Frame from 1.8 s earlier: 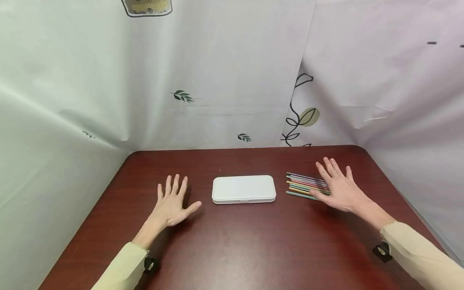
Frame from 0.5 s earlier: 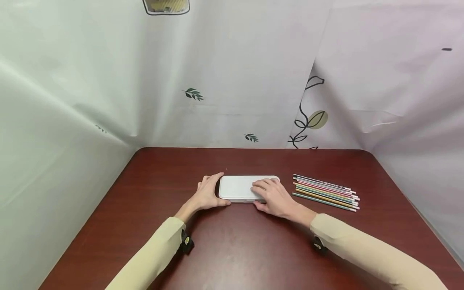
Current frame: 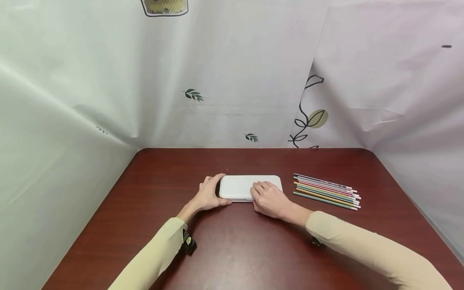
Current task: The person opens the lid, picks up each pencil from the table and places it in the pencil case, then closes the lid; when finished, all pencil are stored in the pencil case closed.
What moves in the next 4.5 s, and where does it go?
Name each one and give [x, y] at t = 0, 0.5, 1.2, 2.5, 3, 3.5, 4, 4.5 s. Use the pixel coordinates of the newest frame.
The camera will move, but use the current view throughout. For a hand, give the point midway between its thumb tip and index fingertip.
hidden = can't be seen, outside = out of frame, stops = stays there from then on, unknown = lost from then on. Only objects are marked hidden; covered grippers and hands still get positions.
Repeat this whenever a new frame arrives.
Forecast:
right hand: [251, 196] [251, 193] [268, 179] [276, 155] [277, 155] [286, 164] [337, 199] [342, 208]

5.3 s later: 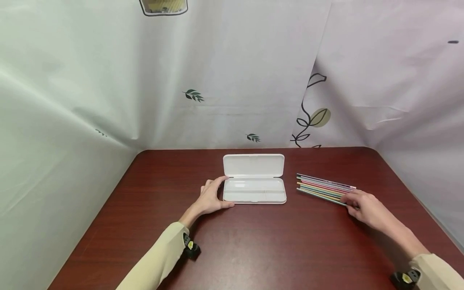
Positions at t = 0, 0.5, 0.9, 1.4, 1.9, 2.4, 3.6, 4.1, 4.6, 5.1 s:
teal pencil: [328, 199] [307, 192] [283, 188] [261, 187] [255, 189] stops
yellow pencil: [331, 197] [331, 197] [331, 197] [331, 197] [331, 197] [331, 197] [331, 198] [331, 198] [319, 193] [288, 187]
right hand: [345, 207] [322, 198] [298, 191] [276, 189] [267, 188] [276, 186] [346, 204] [346, 206] [334, 200] [302, 192]

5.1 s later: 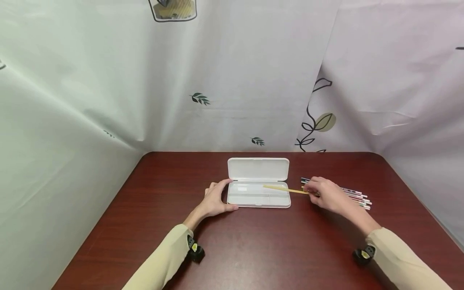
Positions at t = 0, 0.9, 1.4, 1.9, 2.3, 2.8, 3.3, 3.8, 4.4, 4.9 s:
yellow pencil: [292, 191] [263, 190] [258, 190] stops
dark blue pencil: [335, 200] [335, 200] [335, 200] [335, 200] [335, 200] [336, 199] [336, 200] [336, 200] [335, 199] [324, 194]
right hand: [307, 195] [275, 192] [270, 191] [278, 189] [324, 193] [354, 206] [356, 207] [357, 209] [357, 209] [345, 202]

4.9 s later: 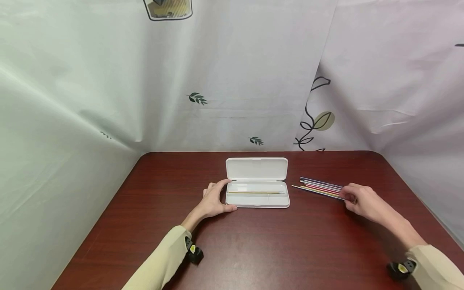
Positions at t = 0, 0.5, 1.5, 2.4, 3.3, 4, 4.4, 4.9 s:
dark blue pencil: [323, 194] [290, 189] [257, 192] stops
light green pencil: [334, 197] [334, 197] [334, 197] [334, 197] [335, 198] [327, 195] [312, 191] [289, 189]
right hand: [344, 202] [310, 193] [276, 193] [323, 193] [354, 206] [348, 203] [334, 199] [309, 194]

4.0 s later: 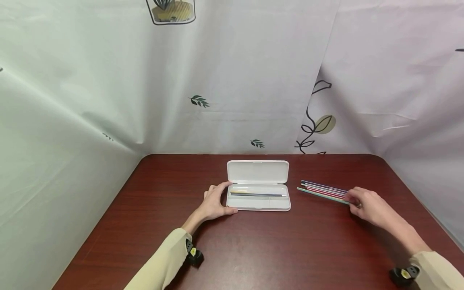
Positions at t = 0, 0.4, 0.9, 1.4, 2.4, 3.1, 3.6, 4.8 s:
light green pencil: [328, 197] [313, 193] [290, 191] [267, 192] [259, 194] stops
right hand: [349, 206] [335, 202] [310, 196] [289, 196] [281, 195] [284, 195] [337, 201] [348, 205]

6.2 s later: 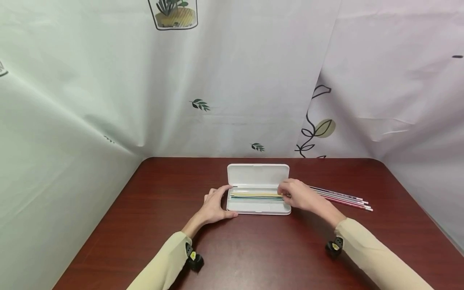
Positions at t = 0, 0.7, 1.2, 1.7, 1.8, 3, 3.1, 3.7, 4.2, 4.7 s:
red pencil: [340, 202] [340, 202] [340, 202] [339, 200] [339, 201] [338, 201] [338, 201] [338, 202] [321, 197] [293, 194]
right hand: [281, 198] [279, 198] [329, 200] [360, 209] [360, 209] [359, 210] [359, 211] [358, 212] [341, 205] [312, 201]

